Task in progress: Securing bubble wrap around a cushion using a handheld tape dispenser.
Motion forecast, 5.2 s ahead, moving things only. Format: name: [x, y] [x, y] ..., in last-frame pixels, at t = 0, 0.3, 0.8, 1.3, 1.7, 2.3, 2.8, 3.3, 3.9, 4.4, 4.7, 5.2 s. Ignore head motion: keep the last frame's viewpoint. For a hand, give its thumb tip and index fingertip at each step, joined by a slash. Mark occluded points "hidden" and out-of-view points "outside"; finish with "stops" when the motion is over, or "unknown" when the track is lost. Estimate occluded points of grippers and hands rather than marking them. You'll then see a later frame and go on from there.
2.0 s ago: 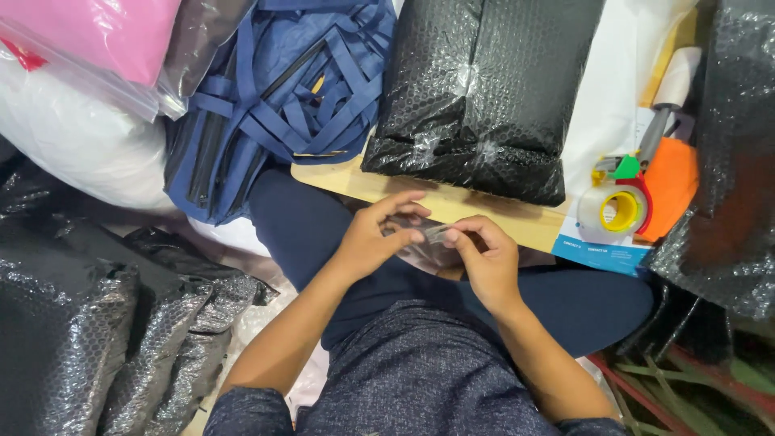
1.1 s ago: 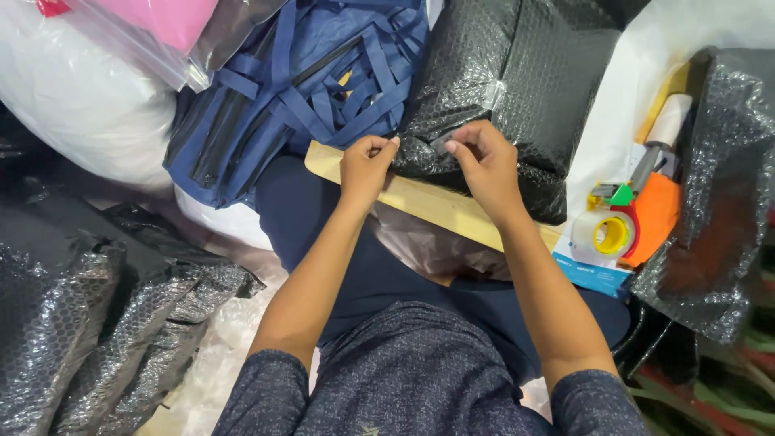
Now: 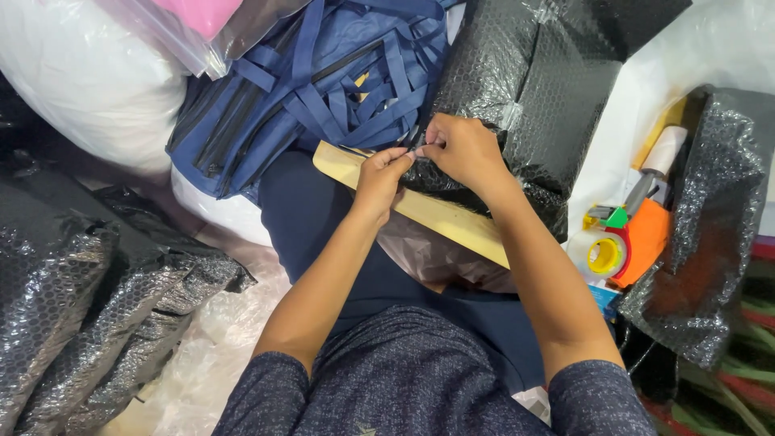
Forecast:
cushion wrapped in black bubble wrap: [530, 99] [530, 99] [530, 99] [530, 99] [527, 146] [538, 152] [514, 139] [514, 139] [473, 195] [493, 191] [537, 201] [554, 184]
piece of clear tape: [414, 154] [414, 152] [421, 148] [437, 166] [437, 166] hidden hidden hidden hidden hidden hidden hidden
left hand: [412, 157]/[409, 152] [407, 156]/[411, 154] [411, 154]/[412, 156] [421, 160]/[412, 166] [394, 129]/[396, 142] [498, 255]/[514, 225] [499, 240]/[509, 210] [486, 212]/[499, 177] [429, 163]/[405, 143] [459, 149]/[460, 103] [525, 121]/[564, 80] [458, 178]/[451, 159]
right hand: [431, 154]/[433, 145] [428, 154]/[433, 144] [430, 143]/[448, 128] [509, 183]/[523, 188] [534, 264]/[544, 255] [529, 270]/[542, 251] [524, 253]/[532, 238] [549, 248]/[566, 237] [535, 250]/[559, 247] [554, 251]/[535, 245] [522, 291]/[501, 269] [548, 267]/[556, 259]

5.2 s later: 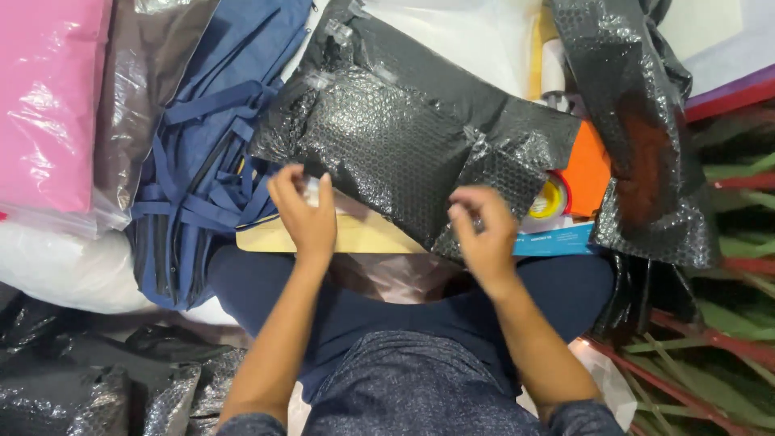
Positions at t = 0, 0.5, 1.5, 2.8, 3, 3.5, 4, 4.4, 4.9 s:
cushion wrapped in black bubble wrap: [406, 133] [398, 139] [372, 152] [371, 149] [369, 150] [366, 150] [370, 141] [370, 131] [374, 126]
left hand: [327, 177]/[305, 168] [385, 180]/[327, 164] [299, 245]/[329, 232] [324, 254]/[344, 249] [335, 269]/[359, 270] [370, 242]/[369, 237] [368, 232]/[380, 198] [378, 214]/[379, 188] [372, 202]/[372, 189]
right hand: [452, 207]/[451, 196] [479, 109]/[497, 97] [482, 242]/[450, 234] [449, 233]/[439, 225] [437, 253]/[425, 253] [429, 242]/[422, 233] [429, 223]/[426, 220] [424, 200]/[422, 198] [429, 190]/[424, 187]

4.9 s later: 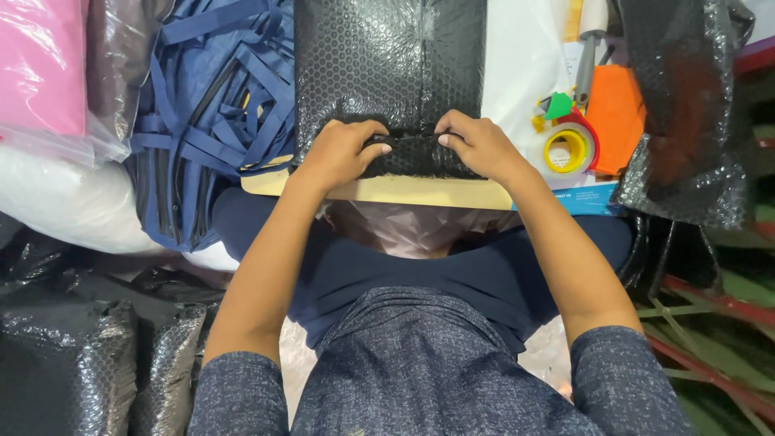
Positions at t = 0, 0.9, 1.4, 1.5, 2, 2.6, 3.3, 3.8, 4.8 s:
cushion wrapped in black bubble wrap: [390, 61] [397, 54] [428, 53] [432, 52] [438, 62] [396, 82] stops
red, yellow and green tape dispenser: [564, 142] [564, 142] [564, 142] [564, 142] [575, 158] [424, 194] [403, 213] [405, 216] [403, 221]
left hand: [384, 148]/[385, 134] [379, 139]/[373, 135] [386, 143]/[400, 142] [384, 154]/[402, 151] [374, 192]/[396, 196] [416, 180]/[425, 148] [417, 208]/[403, 170] [415, 216]/[405, 174] [421, 194]/[425, 189]
right hand: [446, 138]/[441, 135] [450, 134]/[452, 141] [523, 157]/[518, 132] [581, 149]/[591, 116] [581, 158]/[602, 133] [456, 204]/[463, 154] [421, 176]/[433, 183] [429, 164]/[435, 170] [436, 171]/[444, 178]

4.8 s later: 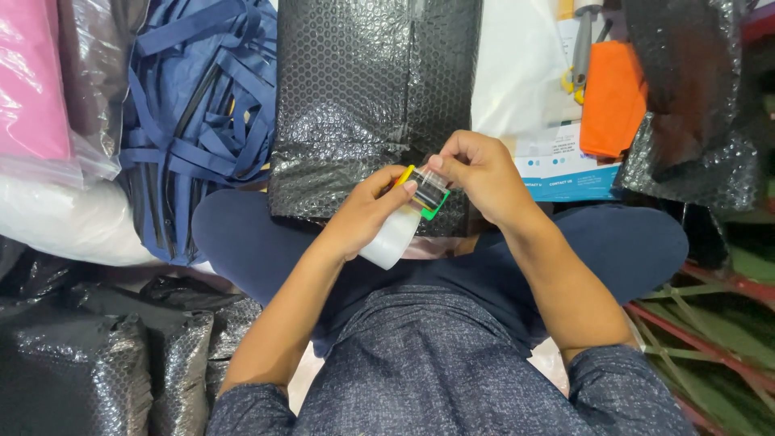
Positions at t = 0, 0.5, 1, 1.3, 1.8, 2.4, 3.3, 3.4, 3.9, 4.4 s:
red, yellow and green tape dispenser: [402, 216] [398, 214] [389, 211] [397, 208] [409, 201] [422, 204] [559, 132] stops
piece of clear tape: hidden hidden hidden hidden [446, 162] [444, 181] [520, 187] [532, 176] [471, 194] [411, 214]
left hand: [418, 186]/[423, 180] [419, 188]/[424, 183] [411, 184]/[415, 180] [416, 183]/[420, 176] [430, 179]/[430, 167] [433, 198]/[434, 176] [478, 86]/[486, 58] [450, 119]/[451, 79] [398, 208]/[388, 175] [411, 214]/[411, 210]
right hand: [432, 161]/[441, 167] [445, 168]/[442, 179] [422, 176]/[428, 176] [430, 162]/[433, 169] [445, 148]/[449, 157] [443, 170]/[448, 178] [522, 190]/[529, 187] [535, 175]/[544, 180] [469, 185]/[477, 190] [434, 250]/[416, 207]

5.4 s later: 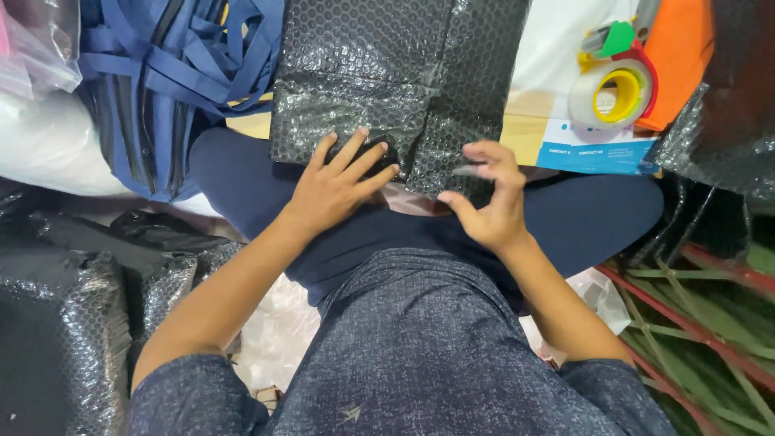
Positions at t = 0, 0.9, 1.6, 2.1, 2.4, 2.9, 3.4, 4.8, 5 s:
cushion wrapped in black bubble wrap: [402, 39] [409, 10] outside outside outside outside outside outside outside
piece of clear tape: [467, 171] [418, 161] [429, 72] [422, 59] [423, 61] [433, 49] [433, 34] [438, 62] [434, 63]
left hand: [382, 184]/[393, 165] [375, 157]/[402, 150] [389, 114]/[391, 98] [391, 105]/[401, 85] [389, 99]/[399, 83] [389, 74]/[395, 66] [399, 62]/[402, 64] [418, 69]/[406, 60] [419, 69]/[405, 60]
right hand: [437, 192]/[480, 169] [428, 169]/[423, 166] [436, 106]/[445, 63] [438, 91]/[439, 48] [435, 85]/[437, 44] [438, 70]/[441, 38] [434, 64]/[441, 38] [447, 61]/[446, 59] [443, 66]/[442, 60]

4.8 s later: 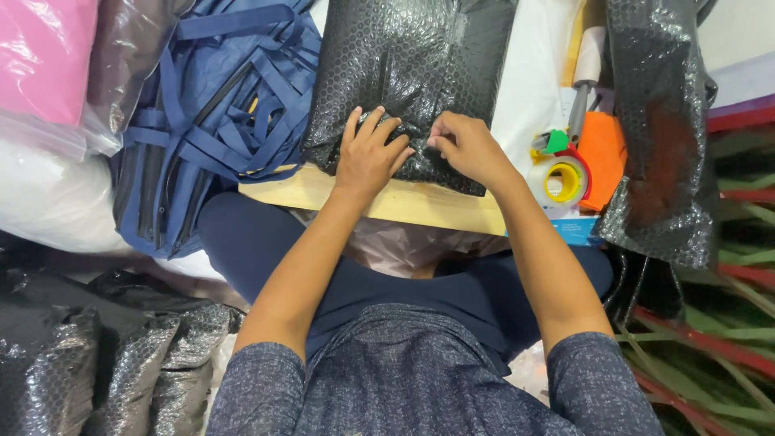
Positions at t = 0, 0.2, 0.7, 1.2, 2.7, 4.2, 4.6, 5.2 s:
piece of clear tape: [429, 142] [426, 142] [426, 141] [431, 135] [438, 123] [431, 128] [424, 130] [422, 132]
left hand: [412, 146]/[404, 139] [413, 146]/[403, 139] [412, 145]/[403, 137] [408, 139]/[402, 135] [404, 134]/[402, 131] stops
right hand: [436, 141]/[435, 140] [432, 145]/[432, 141] [433, 142]/[431, 139] [438, 135]/[435, 131] [442, 123]/[446, 116] [433, 129]/[435, 127] [428, 133]/[428, 131] [429, 136]/[427, 132]

